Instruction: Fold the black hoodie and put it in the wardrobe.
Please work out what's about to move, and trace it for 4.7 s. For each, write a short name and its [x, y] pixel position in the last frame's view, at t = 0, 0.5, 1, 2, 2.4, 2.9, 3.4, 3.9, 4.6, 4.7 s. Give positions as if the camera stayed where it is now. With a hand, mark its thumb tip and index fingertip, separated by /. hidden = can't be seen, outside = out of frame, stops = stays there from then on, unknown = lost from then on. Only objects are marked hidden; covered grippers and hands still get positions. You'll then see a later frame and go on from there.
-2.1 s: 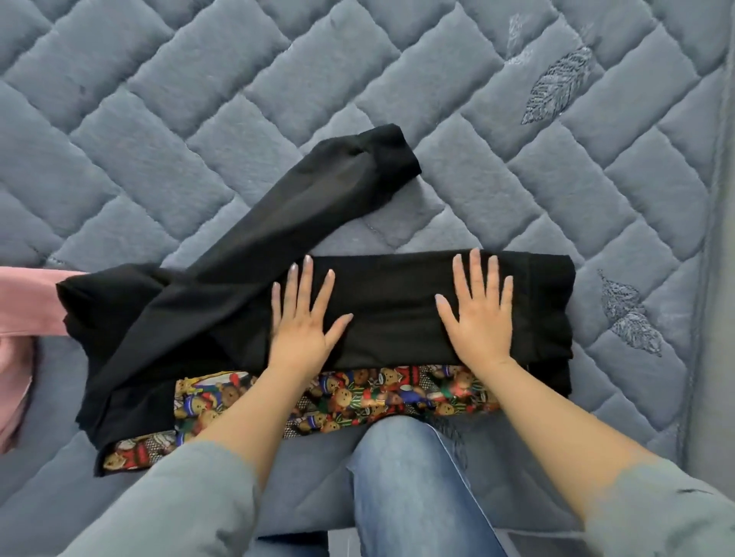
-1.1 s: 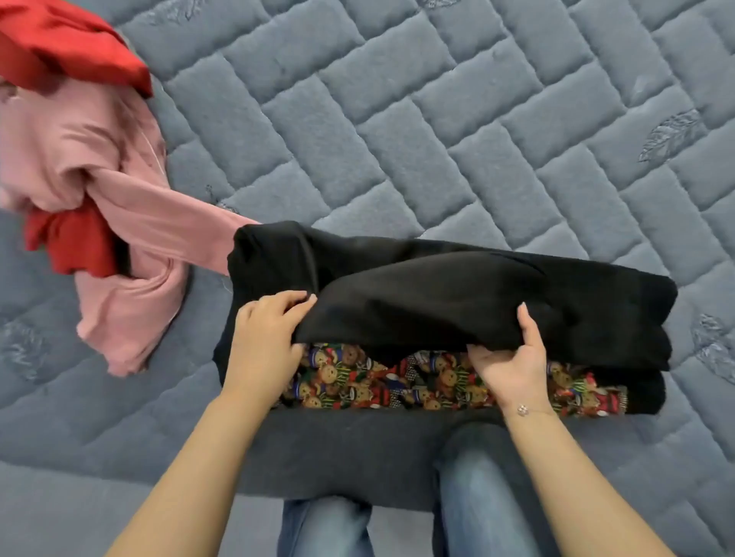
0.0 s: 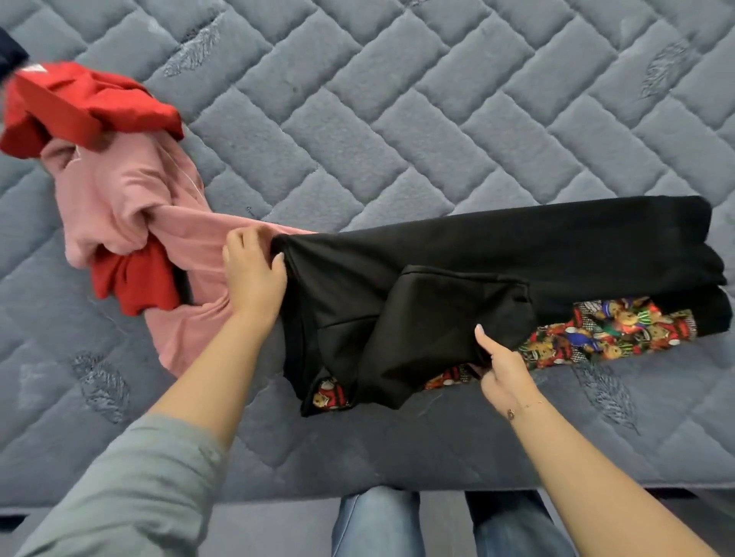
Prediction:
black sweatshirt with bear print: [482, 293] [489, 308] [512, 307] [497, 291] [522, 292] [527, 296] [491, 315] [505, 309] [512, 298] [521, 291]
left hand: [277, 262]/[267, 241] [349, 400]/[371, 373] [370, 328]/[365, 326] [428, 297]/[401, 302] [435, 278]/[391, 281] [437, 288]/[407, 286] [410, 311]/[374, 318] [420, 282]/[360, 305] [511, 312]/[484, 274] [512, 306]/[487, 269]
right hand: [476, 326]/[475, 323] [620, 434]/[607, 411] outside [637, 247]/[653, 279] [653, 288]/[660, 288] [701, 245]/[701, 253] [645, 316]/[622, 341] [700, 271]/[693, 272] [671, 262]/[729, 226] [597, 259]/[606, 215]

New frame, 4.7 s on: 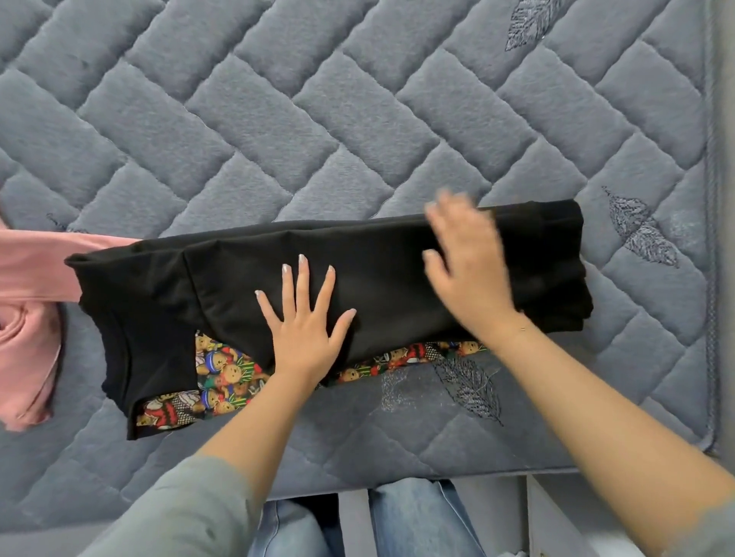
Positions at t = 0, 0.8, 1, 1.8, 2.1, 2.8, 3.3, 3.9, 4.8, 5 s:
black sweatshirt with bear print: [350, 293] [336, 299] [329, 307] [201, 343] [210, 319] [212, 320] [145, 345] [229, 387] [340, 359] [346, 355]
left hand: [349, 308]/[327, 267] [405, 306]/[400, 273] [406, 305]/[400, 271] [121, 398]/[135, 380] [88, 403]/[111, 386] [106, 382]/[103, 375] [67, 385]/[88, 385] [93, 447]/[101, 362] [251, 349]/[227, 329] [278, 258]/[259, 254]
right hand: [425, 253]/[430, 203] [526, 232]/[566, 202] [529, 245]/[565, 237] [188, 309]/[222, 315] [109, 334]/[157, 283] [155, 392]/[148, 318] [148, 409]/[123, 360] [340, 301]/[318, 291] [430, 357]/[439, 343] [424, 271]/[422, 268]

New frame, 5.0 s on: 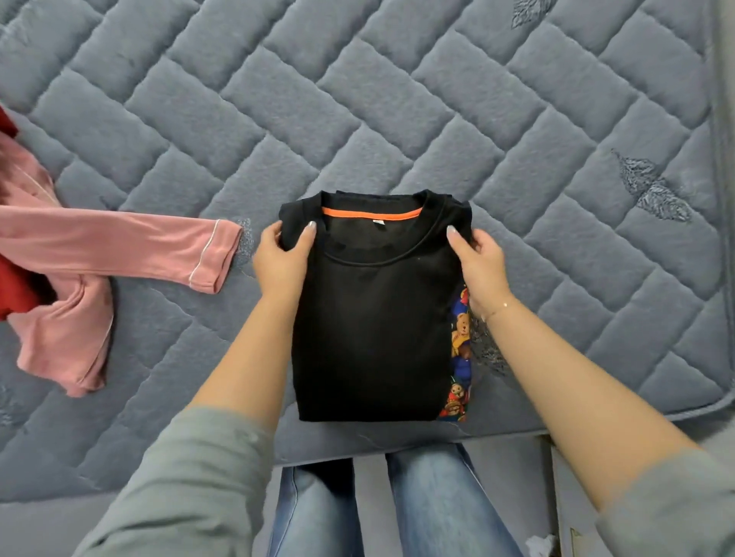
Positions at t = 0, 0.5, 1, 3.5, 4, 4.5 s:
left hand: [312, 223]/[292, 223] [310, 204]/[309, 221] [330, 255]/[342, 275] unknown
right hand: [447, 228]/[444, 228] [447, 199]/[450, 209] [422, 268]/[426, 270] unknown

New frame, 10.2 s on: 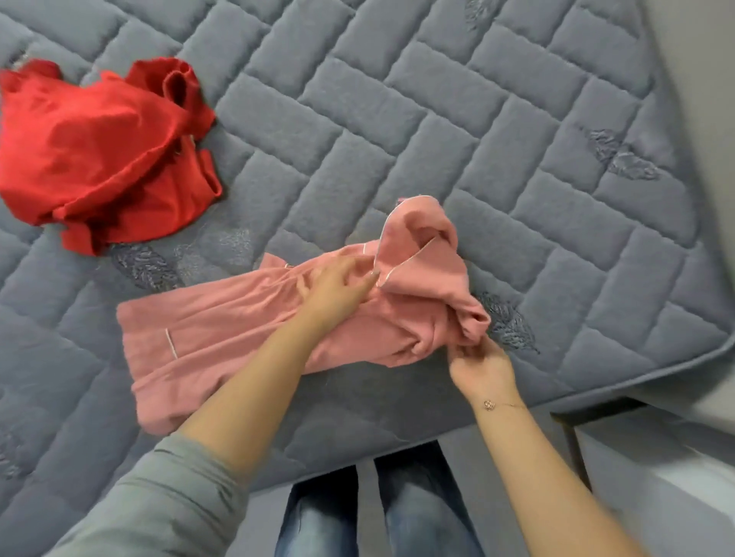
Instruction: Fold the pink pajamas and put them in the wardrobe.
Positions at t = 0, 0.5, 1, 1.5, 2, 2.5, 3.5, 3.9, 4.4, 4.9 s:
pink pajama top: [333, 322] [380, 310] [379, 310] [387, 381] hidden hidden outside [396, 218] [398, 210] [402, 201]
left hand: [381, 267]/[379, 258] [459, 224]/[451, 217] [433, 196]/[443, 210] [389, 400]/[326, 368] unknown
right hand: [465, 320]/[466, 317] [518, 317]/[505, 308] [482, 320]/[476, 309] [508, 370]/[542, 318] unknown

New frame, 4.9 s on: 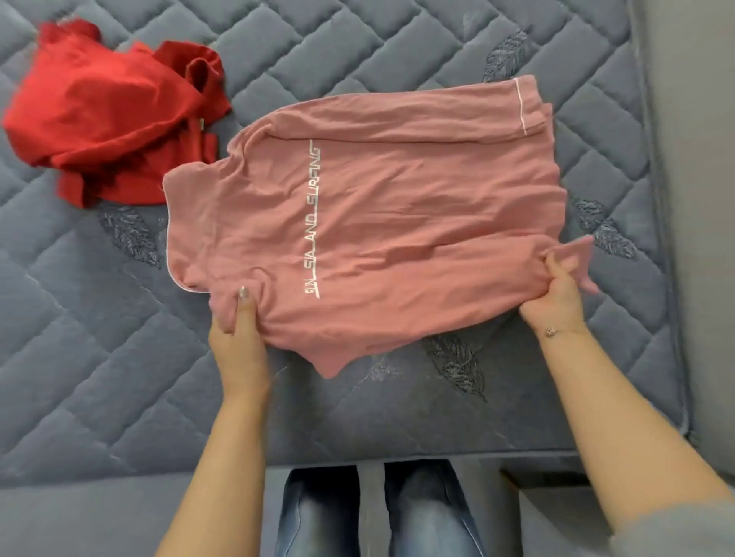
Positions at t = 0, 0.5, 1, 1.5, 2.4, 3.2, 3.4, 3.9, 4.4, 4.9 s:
pink pajama top: [385, 224] [414, 280] [407, 280] [394, 274] [395, 278] [411, 223] [408, 213] [405, 221] [415, 274] [413, 279]
left hand: [243, 289]/[244, 283] [265, 399]/[256, 398] [243, 365]/[241, 367] [236, 284]/[242, 287] [280, 415]/[287, 413] [255, 235]/[255, 247] [255, 224]/[275, 239] [252, 301]/[267, 301] [229, 356]/[240, 358] [270, 387]/[276, 378]
right hand: [527, 257]/[536, 250] [584, 379]/[578, 378] [488, 398]/[523, 398] [349, 375]/[361, 335] [516, 372]/[511, 369] [587, 246]/[588, 244] [571, 228]/[561, 235] [531, 256]/[522, 259] [576, 318]/[567, 322] [436, 378]/[453, 374]

